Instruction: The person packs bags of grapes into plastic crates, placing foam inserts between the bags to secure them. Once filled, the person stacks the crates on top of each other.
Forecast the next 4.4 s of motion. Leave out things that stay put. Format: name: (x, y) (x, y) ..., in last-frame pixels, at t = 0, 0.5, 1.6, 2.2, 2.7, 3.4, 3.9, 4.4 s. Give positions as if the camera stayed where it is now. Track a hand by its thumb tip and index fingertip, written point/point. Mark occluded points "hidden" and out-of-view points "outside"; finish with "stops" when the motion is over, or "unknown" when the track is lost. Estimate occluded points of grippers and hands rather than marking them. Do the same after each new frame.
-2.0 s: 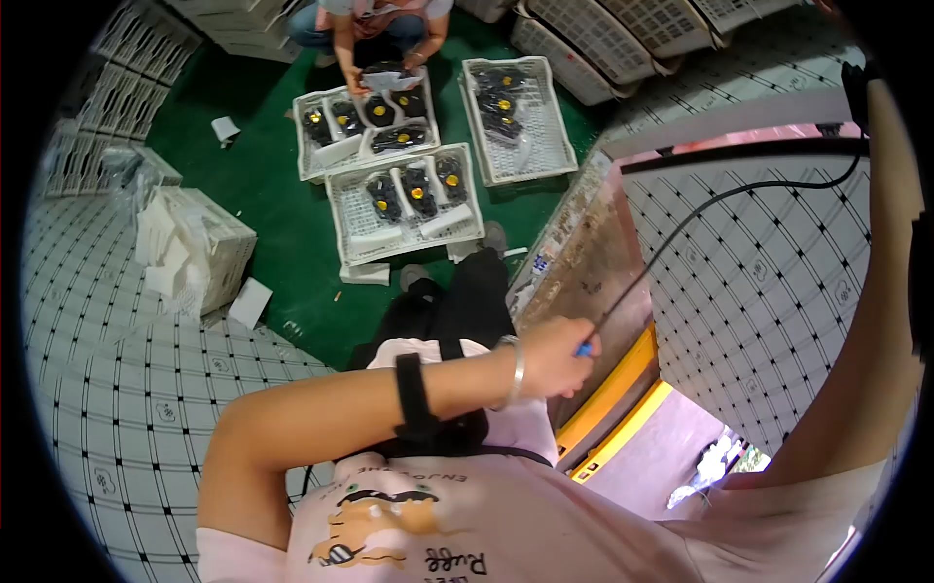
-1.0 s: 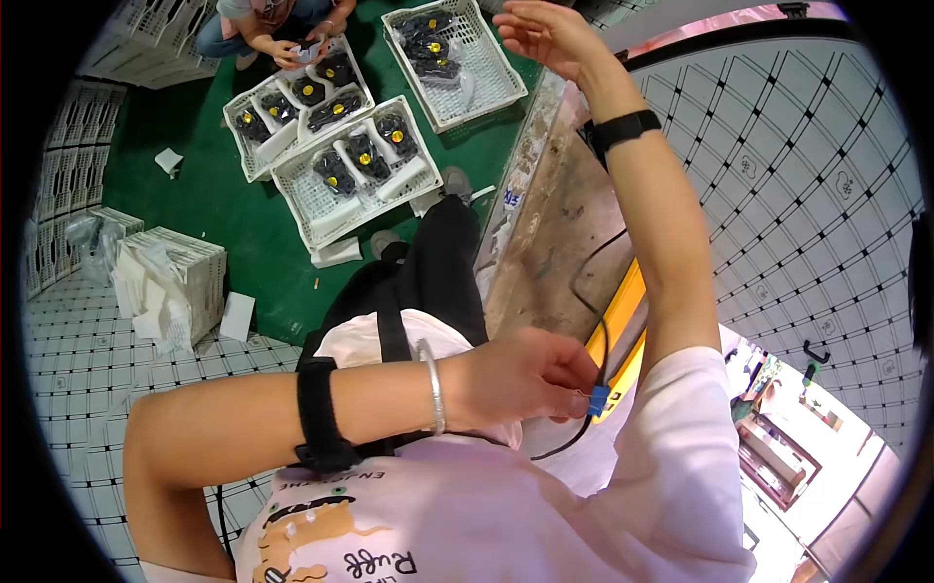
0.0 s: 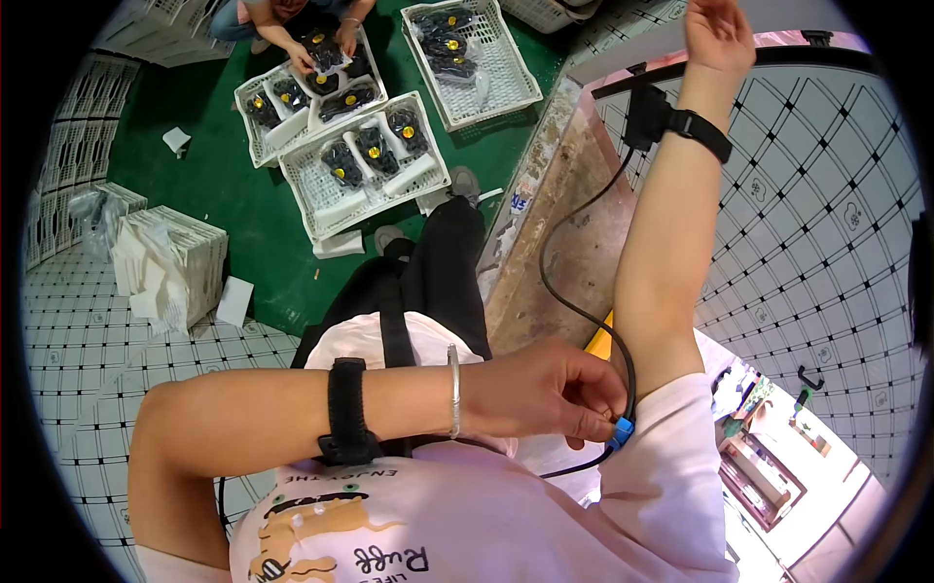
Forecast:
white plastic crate: (365, 166) (365, 166) (365, 166) (365, 166) (365, 166) (360, 170) (327, 210) (300, 200)
left hand: (612, 435)/(617, 419) (596, 409)/(598, 398) (597, 453)/(610, 439) (325, 230)/(339, 208) (277, 265)/(277, 264) (327, 239)/(326, 236) (270, 277)/(271, 274) (283, 262)/(279, 253)
right hand: (737, 11)/(733, 2) (760, 67)/(766, 65) (748, 36)/(750, 34) (602, 84)/(592, 75) (472, 213)/(473, 211) (416, 147)/(414, 137) (360, 138)/(358, 137) (360, 84)/(361, 77)

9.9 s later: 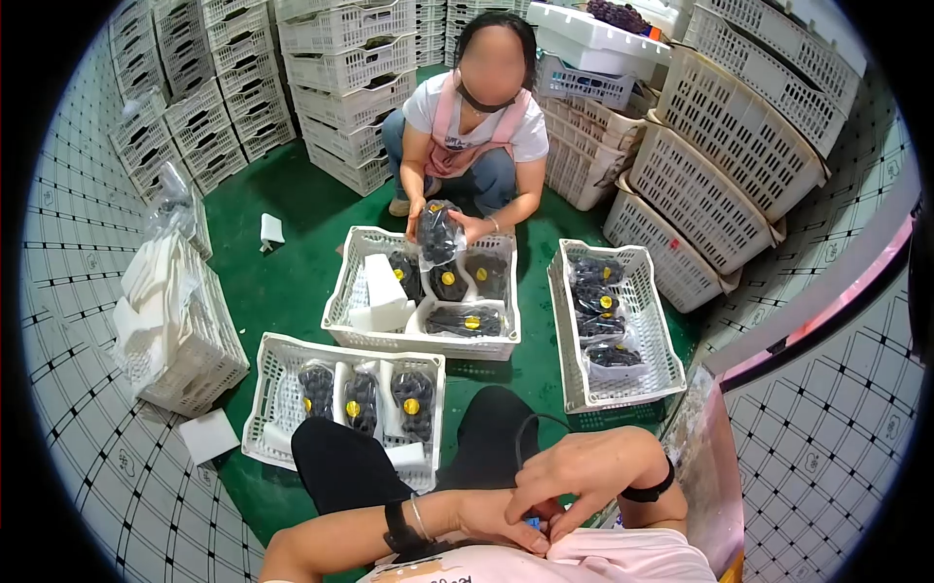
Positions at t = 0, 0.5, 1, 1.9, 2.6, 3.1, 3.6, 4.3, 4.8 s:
left hand: (548, 549)/(562, 540) (526, 556)/(572, 538) (501, 546)/(536, 546) (550, 522)/(568, 526) (605, 514)/(608, 522) (626, 524)/(630, 533) unknown
right hand: (556, 538)/(517, 520) (565, 535)/(497, 512) (552, 563)/(489, 546) (597, 552)/(545, 501) (705, 154)/(673, 178) (658, 109)/(638, 120) unknown

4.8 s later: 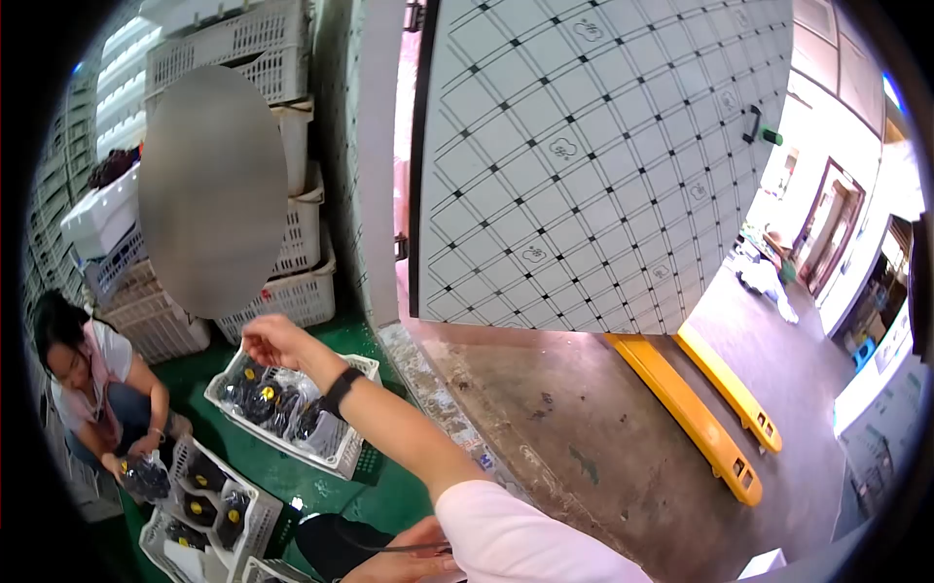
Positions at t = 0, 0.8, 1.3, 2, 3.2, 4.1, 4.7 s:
left hand: (454, 562)/(461, 524) (397, 538)/(426, 528) (395, 544)/(413, 529) (388, 567)/(396, 535) unknown
right hand: (246, 324)/(248, 334) (347, 235)/(341, 235) (335, 255)/(331, 255) (285, 272)/(283, 273) (298, 524)/(297, 524) unknown

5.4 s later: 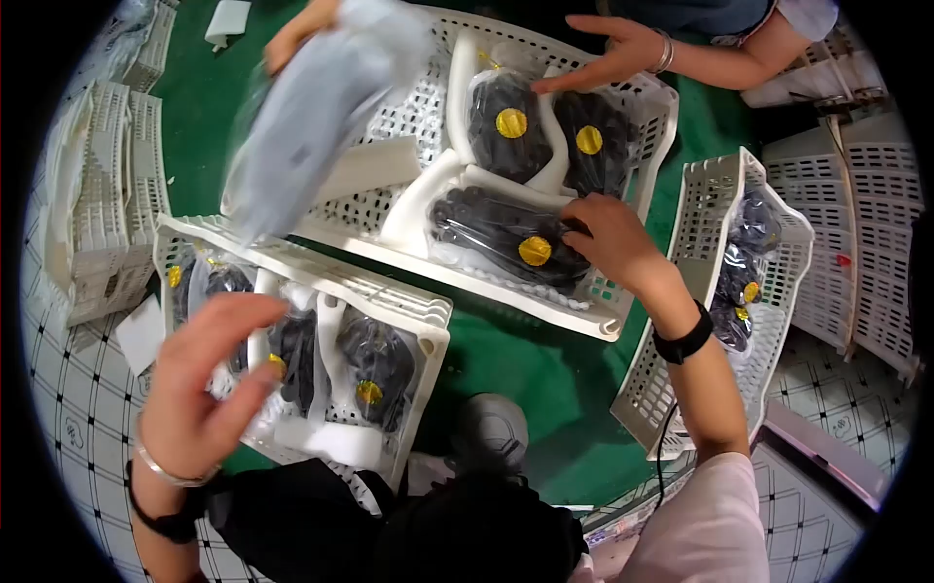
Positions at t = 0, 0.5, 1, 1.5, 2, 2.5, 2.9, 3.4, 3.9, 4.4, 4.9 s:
bag of dark grapes: (314, 117) (314, 117) (314, 117) (314, 117) (314, 117) (220, 332) (221, 341) (285, 335) (312, 489) (319, 468) (346, 446)
white foam insert: (328, 440) (328, 440) (328, 440) (328, 440) (328, 440) (328, 440) (328, 440) (328, 440) (281, 425) (278, 429) (336, 383)
left hand: (260, 377)/(267, 314) (253, 422)/(248, 373) (250, 447)/(246, 399) (217, 439)/(210, 390) (177, 418)/(171, 384) (256, 364)/(202, 310) (227, 395)/(177, 344) (241, 448)/(253, 434) (260, 402)/(302, 429) (260, 448)/(259, 429) (295, 387)/(295, 386)
right hand: (571, 240)/(570, 220) (504, 116)/(517, 94) (518, 93)/(524, 87) (599, 137)/(603, 126) (605, 138)/(607, 129) (270, 260)/(228, 205) (206, 357)/(191, 300) (217, 353)/(214, 335) (294, 469)/(289, 443) (309, 458)/(298, 427) (316, 444)/(311, 409)

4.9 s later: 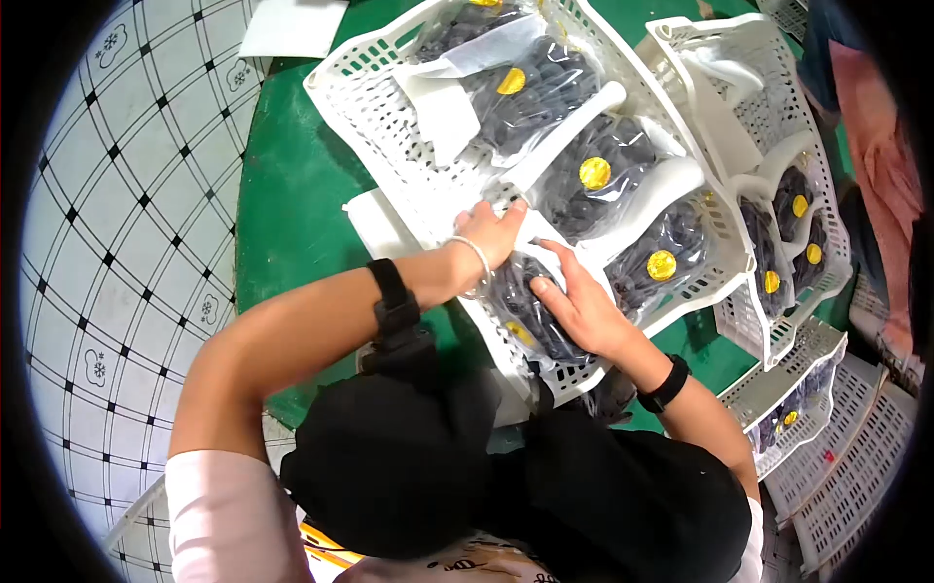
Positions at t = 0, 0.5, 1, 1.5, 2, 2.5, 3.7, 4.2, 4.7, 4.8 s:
bag of dark grapes: (762, 255) (762, 255) (762, 255) (757, 242) (756, 242) (766, 248) (392, 109) (412, 132) stops
white foam insert: (552, 240) (566, 254) (568, 266) stops
white foam insert: (444, 114) (444, 114) (444, 114) (443, 113) (443, 113) (433, 82) (453, 96) stops
white foam sheet: (379, 226) (379, 226) (379, 226) (379, 226) (379, 226) (379, 226) (379, 226) (379, 226) (283, 157) outside
left hand: (522, 207)/(487, 205) (528, 227)/(510, 231) (508, 325)/(510, 216) (411, 187)/(411, 158) (447, 104)/(442, 109) (477, 110)/(438, 73) (387, 86)/(366, 72) (348, 108)/(332, 81) (276, 170)/(273, 157) (200, 76)/(217, 44)
right hand: (539, 285)/(546, 244) (539, 294)/(554, 247) (576, 347)/(578, 280) (759, 286)/(781, 245) (752, 289)/(777, 251) (767, 289)/(791, 254) (399, 147)/(417, 80) (535, 224)/(537, 179) (648, 337)/(649, 322) (646, 325)/(652, 303)

